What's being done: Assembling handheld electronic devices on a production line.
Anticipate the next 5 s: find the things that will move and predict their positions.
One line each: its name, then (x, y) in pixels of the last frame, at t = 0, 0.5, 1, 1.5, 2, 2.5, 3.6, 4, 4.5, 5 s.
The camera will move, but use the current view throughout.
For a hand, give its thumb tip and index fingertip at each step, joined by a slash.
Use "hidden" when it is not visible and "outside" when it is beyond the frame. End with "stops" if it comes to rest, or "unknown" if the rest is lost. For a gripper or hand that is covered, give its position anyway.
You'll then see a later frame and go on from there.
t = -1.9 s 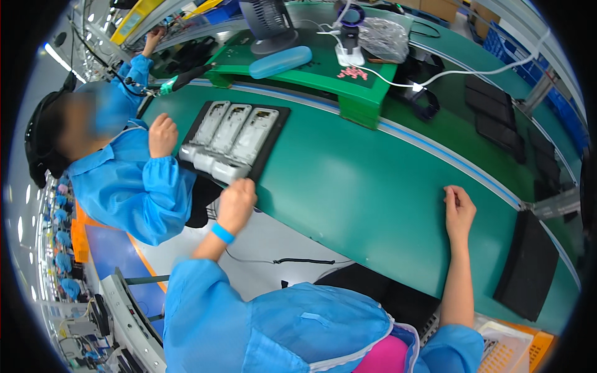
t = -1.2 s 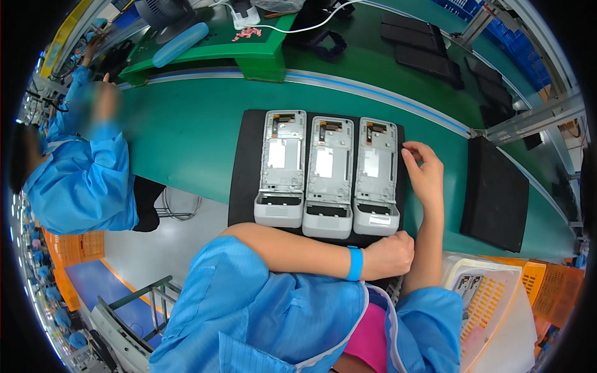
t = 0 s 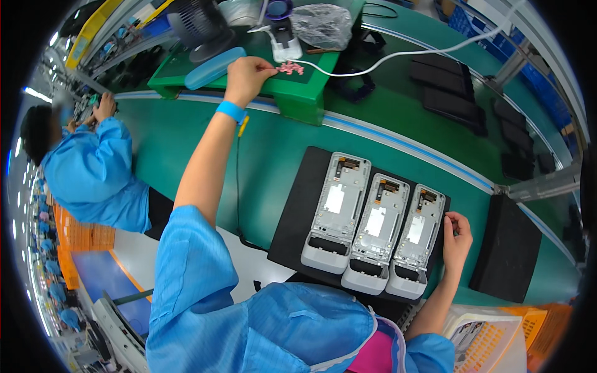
left hand: (276, 71)/(270, 68) (294, 72)/(291, 67) (375, 168)/(377, 171) (400, 190)/(403, 193) (367, 161)/(372, 161) (368, 161)/(372, 161) (373, 164)/(374, 165) (373, 167)/(376, 167) (387, 204)/(389, 204) (387, 200)/(394, 192)
right hand: (448, 220)/(448, 216) (458, 214)/(457, 209) (414, 201)/(412, 193) (407, 198)/(407, 191) (424, 243)/(425, 241) (412, 243)/(415, 240) (415, 244)/(415, 240) (426, 253)/(418, 241) (398, 215)/(399, 203) (394, 201)/(392, 201)

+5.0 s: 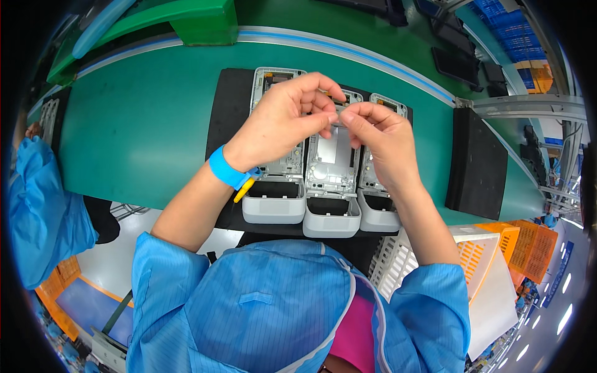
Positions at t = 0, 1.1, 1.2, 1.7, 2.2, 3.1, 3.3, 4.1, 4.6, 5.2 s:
left hand: (334, 114)/(342, 104) (307, 68)/(309, 60) (311, 72)/(312, 64) (328, 102)/(323, 92) (288, 61)/(289, 59) (229, 28)/(231, 26) (231, 29)/(233, 28) (272, 147)/(279, 112) (279, 147)/(275, 113) (231, 150)/(236, 115)
right hand: (343, 114)/(341, 116) (337, 180)/(330, 169) (343, 178)/(333, 163) (334, 105)/(336, 99) (308, 101)/(311, 96) (274, 144)/(272, 139) (280, 152)/(272, 143) (411, 160)/(402, 146) (349, 168)/(339, 130) (398, 172)/(390, 142)

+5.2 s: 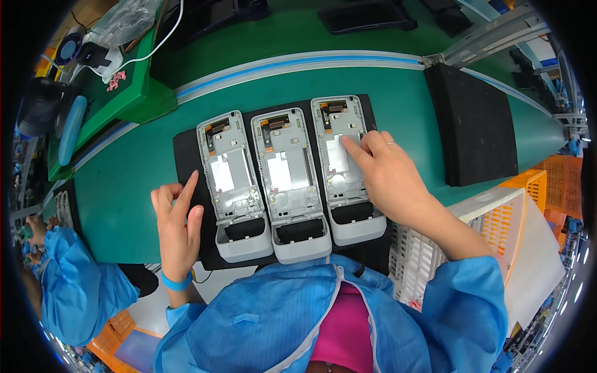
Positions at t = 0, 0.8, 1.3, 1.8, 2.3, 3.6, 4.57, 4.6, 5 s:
gray device housing: (290, 183) (290, 183) (290, 183) (290, 183) (290, 183) (290, 183) (290, 183) (288, 184) (270, 174)
gray device housing: (345, 168) (345, 168) (345, 168) (345, 168) (345, 168) (345, 168) (345, 168) (338, 163) (332, 166)
left hand: (201, 205)/(194, 176) (199, 205)/(197, 183) (246, 260)/(231, 219) (291, 274)/(284, 242) (285, 269)/(279, 230) (285, 272)/(252, 245) (284, 272)/(271, 240) (285, 272)/(273, 239) (254, 255)/(250, 219)
right hand: (372, 168)/(351, 140) (352, 121)/(354, 104) (353, 118)/(347, 107) (304, 134)/(297, 117) (300, 130)/(290, 120) (372, 235)/(363, 203) (332, 264)/(319, 225) (329, 264)/(316, 223) (282, 258)/(298, 228)

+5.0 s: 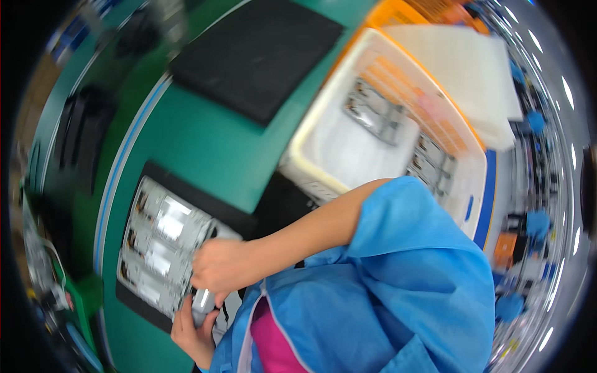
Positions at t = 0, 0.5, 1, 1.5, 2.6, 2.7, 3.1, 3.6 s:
gray device housing: (154, 289) (158, 288) (162, 286) (158, 288) (389, 145) (373, 172) (343, 195) (340, 192)
gray device housing: (168, 263) (179, 234) (371, 161) (353, 165) (381, 153) stops
gray device housing: (182, 224) (241, 145) (395, 139) (366, 140) (373, 137) stops
left hand: (216, 314)/(187, 298) (198, 303)/(161, 290) (202, 301)/(161, 288) (199, 304)/(159, 290) (382, 228)/(383, 165) (344, 225)/(335, 170) (278, 241)/(261, 206) (253, 249)/(241, 221)
right hand: (227, 302)/(212, 276) (301, 305)/(289, 259) (401, 198)/(405, 174) (389, 187)/(388, 170) (402, 149)/(392, 142) (383, 173)/(376, 166) (354, 195)/(358, 187) (362, 216)/(350, 200)

